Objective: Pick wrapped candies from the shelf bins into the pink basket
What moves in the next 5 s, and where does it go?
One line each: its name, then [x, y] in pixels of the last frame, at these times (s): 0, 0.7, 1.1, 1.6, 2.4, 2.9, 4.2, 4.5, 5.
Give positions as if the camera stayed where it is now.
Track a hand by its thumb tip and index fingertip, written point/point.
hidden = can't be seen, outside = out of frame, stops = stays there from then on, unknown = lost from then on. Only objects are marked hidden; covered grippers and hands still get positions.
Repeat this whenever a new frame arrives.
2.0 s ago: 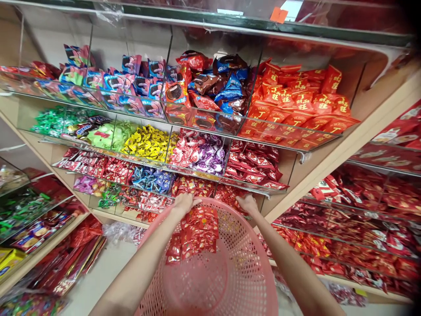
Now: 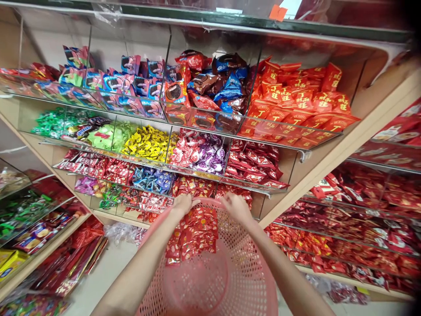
bunch of red wrapped candies: hidden hidden hidden hidden [252, 202] [187, 260] [176, 249] [174, 255] [176, 250]
right hand: [221, 198]/[224, 202] [248, 201]/[245, 199] [247, 201]/[243, 197] unknown

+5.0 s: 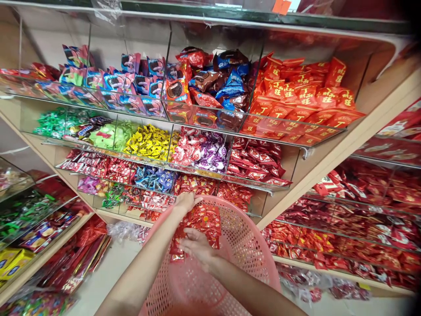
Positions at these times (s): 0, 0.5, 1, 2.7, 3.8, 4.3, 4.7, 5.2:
right hand: [179, 241]/[184, 230] [180, 233]/[179, 219] unknown

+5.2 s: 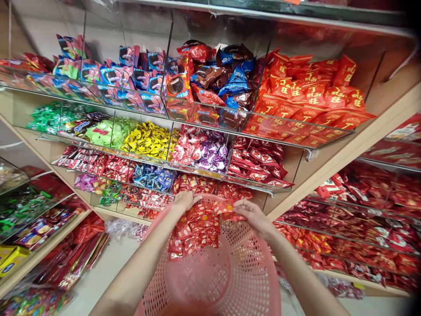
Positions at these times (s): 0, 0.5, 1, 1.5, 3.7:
pink plastic basket: [208, 262] [206, 262] [206, 262] [206, 262] [195, 263]
bunch of red wrapped candies: [228, 211] [204, 222] [202, 222] [212, 221] hidden
left hand: [202, 196]/[192, 197] [202, 196]/[192, 198] [202, 197]/[192, 198] [203, 197]/[192, 198] [186, 197]/[182, 202]
right hand: [233, 209]/[235, 207] [203, 224]/[203, 223] [200, 224]/[200, 225] [216, 215]/[214, 216] [179, 223]/[173, 212]

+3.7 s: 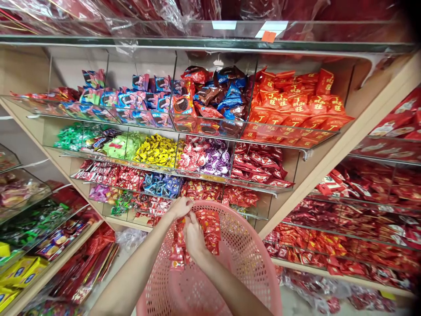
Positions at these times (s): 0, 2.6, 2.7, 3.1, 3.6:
pink plastic basket: [207, 266] [169, 250] [171, 250] [179, 246] [178, 245]
left hand: [193, 202]/[190, 207] [153, 203]/[149, 212] [157, 204]/[151, 212] [167, 201]/[159, 207] [168, 199]/[160, 204]
right hand: [189, 226]/[183, 216] [206, 257]/[198, 243] [209, 251]/[204, 243] [209, 198]/[210, 199] [207, 189]/[207, 190]

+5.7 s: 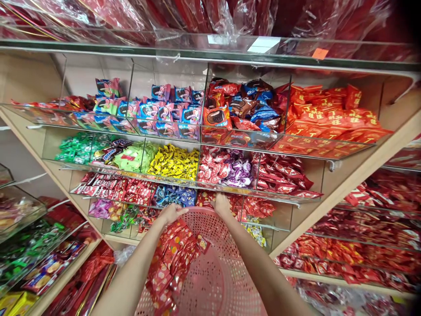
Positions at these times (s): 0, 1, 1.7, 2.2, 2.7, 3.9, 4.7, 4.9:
pink plastic basket: [201, 269] [202, 276] stops
red and gold wrapped candy: hidden hidden hidden hidden [202, 202] [197, 234] [197, 237] hidden
right hand: [213, 201]/[215, 196] [205, 234]/[210, 233] [204, 241]/[205, 243] [215, 207]/[214, 210] [203, 203]/[202, 206] [197, 224]/[198, 231] [196, 226]/[199, 239] [205, 214]/[207, 224]

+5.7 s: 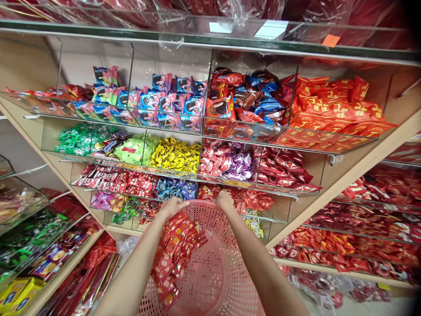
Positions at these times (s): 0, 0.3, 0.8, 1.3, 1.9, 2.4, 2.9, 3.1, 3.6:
dark red wrapped candy: hidden hidden hidden hidden [211, 228] [205, 237] [211, 241] stops

